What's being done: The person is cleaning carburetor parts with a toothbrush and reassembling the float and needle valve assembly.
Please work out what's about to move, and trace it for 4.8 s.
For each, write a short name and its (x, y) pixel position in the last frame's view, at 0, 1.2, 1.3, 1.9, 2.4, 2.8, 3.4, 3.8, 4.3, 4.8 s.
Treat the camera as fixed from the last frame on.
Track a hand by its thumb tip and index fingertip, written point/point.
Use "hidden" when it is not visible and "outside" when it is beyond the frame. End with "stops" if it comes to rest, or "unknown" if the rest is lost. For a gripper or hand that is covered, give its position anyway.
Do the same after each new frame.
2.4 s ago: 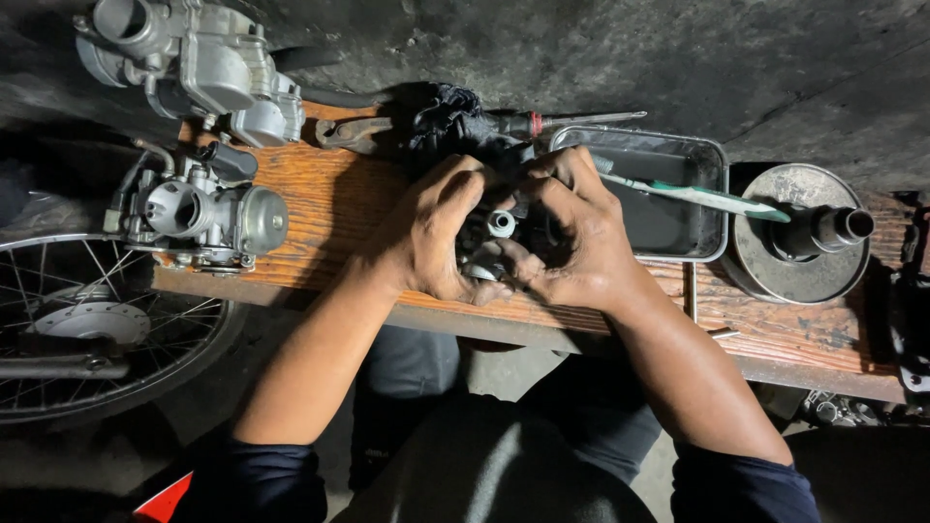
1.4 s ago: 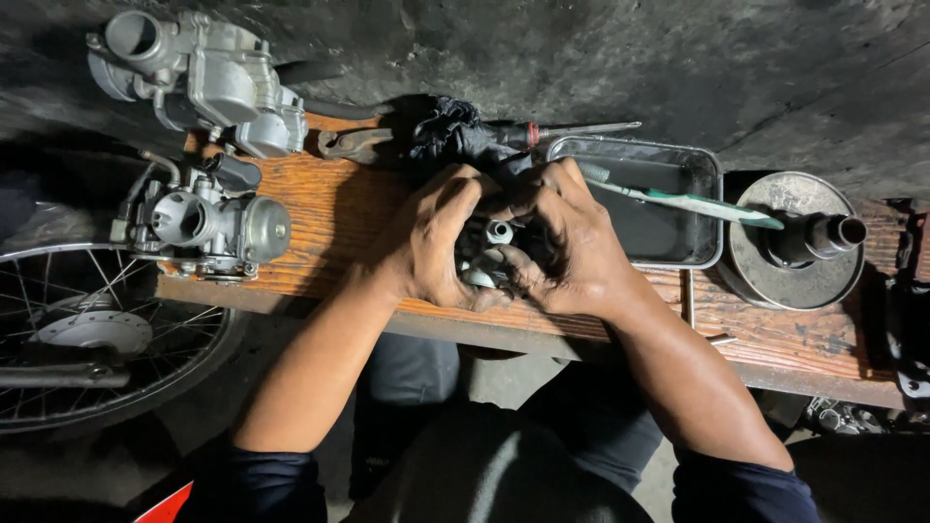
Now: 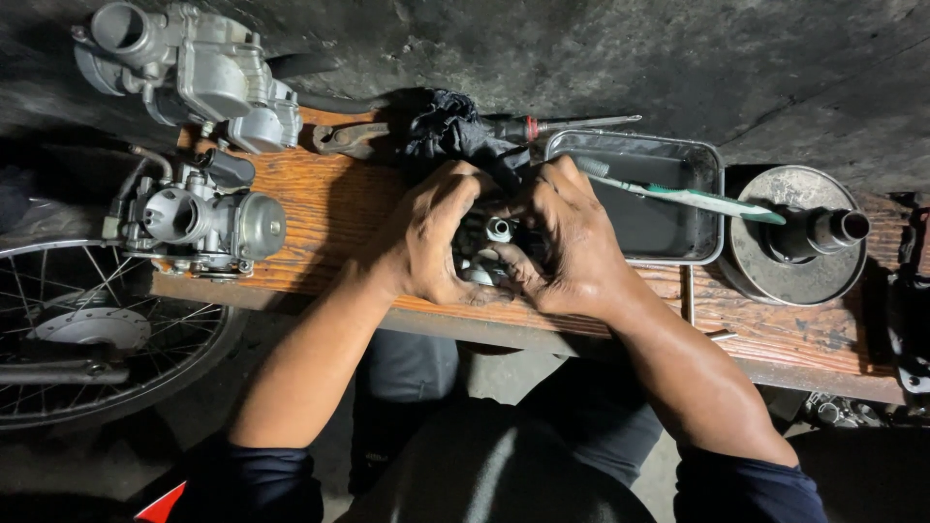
small silver carburetor: (491, 245) (493, 248) (493, 249) (493, 250) (493, 248) (493, 248) (491, 246) (491, 246) (490, 243) (475, 220)
left hand: (517, 298)/(495, 203) (516, 301)/(495, 206) (516, 302)/(500, 202) (512, 300)/(500, 203) (506, 307)/(503, 197) (487, 302)/(498, 192) (483, 297)/(488, 197) (483, 303)/(491, 197) (502, 293)/(495, 200) (432, 230)/(432, 117)
right hand: (493, 247)/(507, 219) (495, 249)/(519, 228) (491, 250)/(518, 229) (564, 212)/(584, 202) (598, 187)/(617, 182) (662, 203)/(671, 158) (609, 212)/(635, 175) (580, 199)/(595, 169) (587, 213)/(599, 189) (539, 256)/(555, 183)

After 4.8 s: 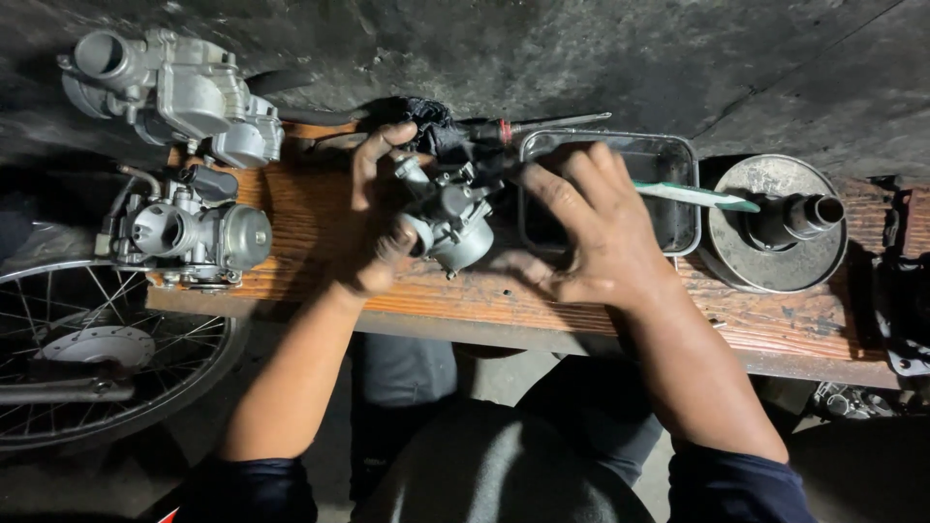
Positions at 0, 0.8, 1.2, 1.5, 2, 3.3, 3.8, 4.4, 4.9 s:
small silver carburetor: (448, 221) (465, 229) (465, 237) (466, 241) (468, 245) (482, 247) stops
left hand: (402, 231)/(403, 123) (426, 250)/(437, 148) (451, 287)/(463, 181) (457, 291)/(458, 169) (460, 305)/(460, 204) (475, 307)/(455, 217) (479, 292)/(455, 218) (434, 270)/(432, 183) (420, 177)/(406, 141)
right hand: (517, 254)/(526, 182) (516, 263)/(523, 209) (516, 258)/(525, 218) (511, 256)/(520, 215) (515, 257)/(518, 208) (551, 198)/(559, 183) (566, 164)/(570, 168) (566, 167)/(576, 172) (565, 160)/(574, 163)

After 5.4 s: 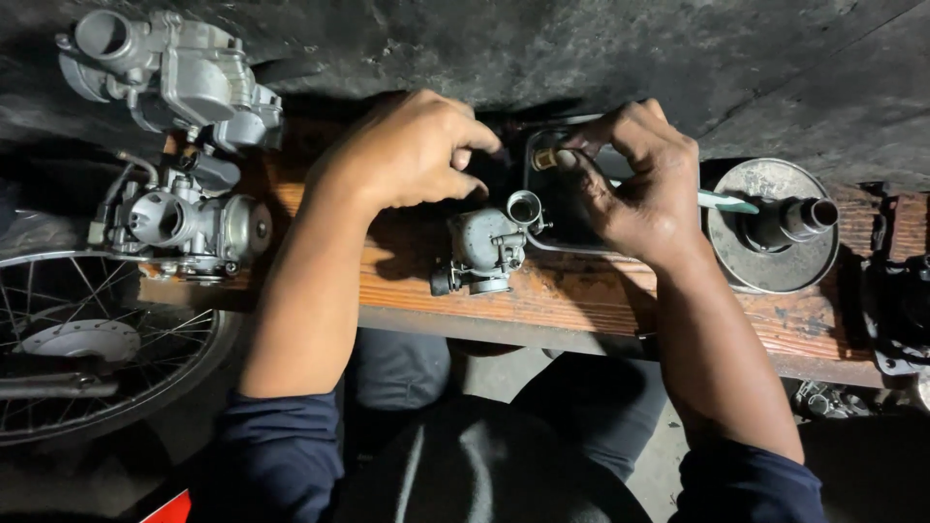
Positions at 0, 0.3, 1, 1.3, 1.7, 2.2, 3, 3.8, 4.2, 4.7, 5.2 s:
small brass cylindrical valve part: (545, 158) (535, 147) (529, 147) (530, 147) (530, 146) (539, 138) (536, 141) (538, 139) (538, 147) (537, 150) (534, 137)
dark crumpled rag: (487, 171) (494, 161) (501, 139) (502, 141) (504, 151) (511, 146) (513, 145) (516, 147) (514, 152) (513, 152) (503, 138)
left hand: (478, 190)/(495, 154) (470, 168)/(488, 158) (524, 169)/(525, 124) (518, 161)/(517, 130) (518, 148)/(518, 144) (520, 141)/(534, 123) (524, 155)/(530, 129) (538, 162)/(523, 135) (535, 170)/(524, 144) (520, 152)/(526, 147) (519, 139)/(523, 96)
right hand: (563, 147)/(569, 155) (553, 139)/(556, 137) (535, 145)/(541, 146) (535, 144)/(541, 145) (547, 142)/(547, 142) (555, 139)/(556, 131) (554, 138)/(553, 137) (546, 142)/(551, 133) (548, 145)/(549, 139) (548, 143)/(549, 139) (554, 138)/(560, 135)

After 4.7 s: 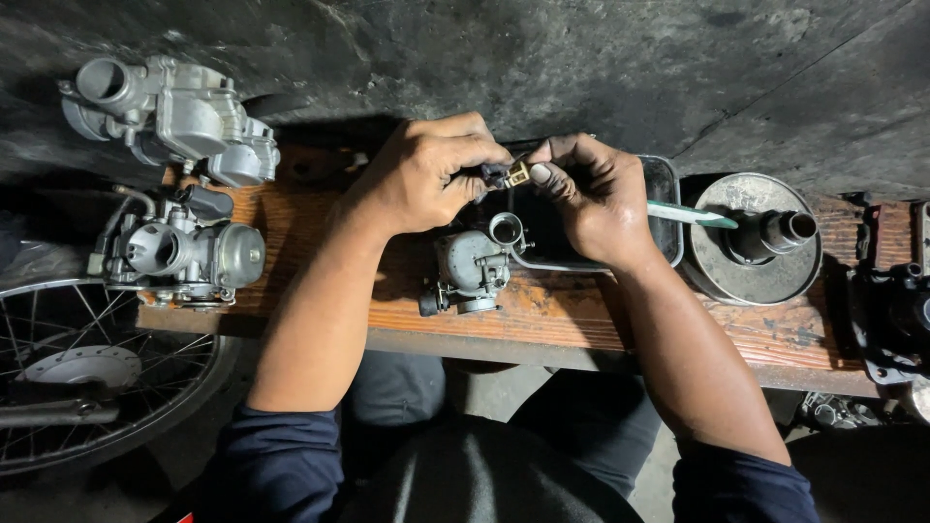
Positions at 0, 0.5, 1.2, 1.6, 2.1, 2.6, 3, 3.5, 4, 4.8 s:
small brass cylindrical valve part: (517, 173) (515, 160) (504, 166) (503, 174) (505, 176) (510, 172) (511, 170) (518, 166) (521, 163) (501, 151)
dark crumpled rag: (487, 179) (474, 167) (473, 170) (474, 168) (476, 168) (485, 194) (486, 194) (493, 186) (488, 165) (513, 173)
left hand: (501, 176)/(507, 171) (497, 164)/(501, 123) (511, 180)/(509, 150) (511, 190)/(505, 165) (509, 189)/(509, 166) (513, 174)/(512, 164) (509, 163)/(513, 157) (509, 164)/(511, 152) (506, 174)/(505, 149) (513, 166)/(516, 138)
right hand: (528, 165)/(529, 162) (534, 160)/(540, 158) (519, 175)/(518, 164) (518, 170)/(531, 167) (519, 177)/(525, 172) (510, 177)/(525, 168) (514, 174)/(527, 165) (524, 169)/(532, 159) (530, 167)/(533, 157) (538, 152)/(543, 151)

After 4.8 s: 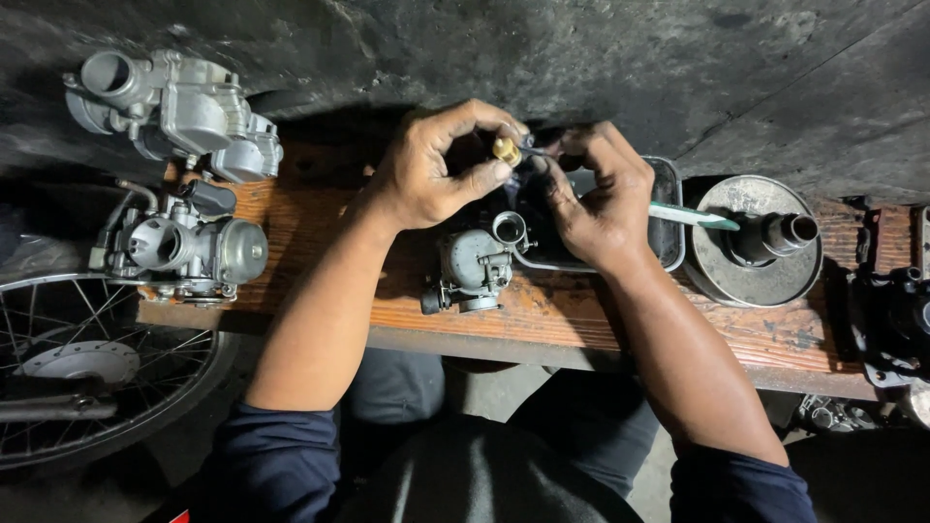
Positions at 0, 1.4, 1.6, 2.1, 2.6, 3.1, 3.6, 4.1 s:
small brass cylindrical valve part: (506, 150) (511, 158) (513, 155) (510, 155) (509, 145) (498, 130) (499, 131) (511, 146)
dark crumpled rag: (517, 171) (512, 184) (513, 184) (516, 183) (513, 178) (500, 177) (487, 180) (501, 183)
left hand: (517, 164)/(521, 136) (501, 165)/(513, 156) (501, 166)/(510, 155) (505, 168)/(504, 150) (500, 157)/(502, 140) (503, 135)/(498, 120) (502, 140)/(498, 128) (510, 156)/(510, 138)
right hand: (542, 151)/(547, 150) (529, 160)/(532, 157) (529, 158)/(532, 155) (526, 161)/(528, 161) (525, 165)/(525, 168) (531, 174)/(531, 177) (533, 215)/(524, 213) (537, 165)/(546, 144)

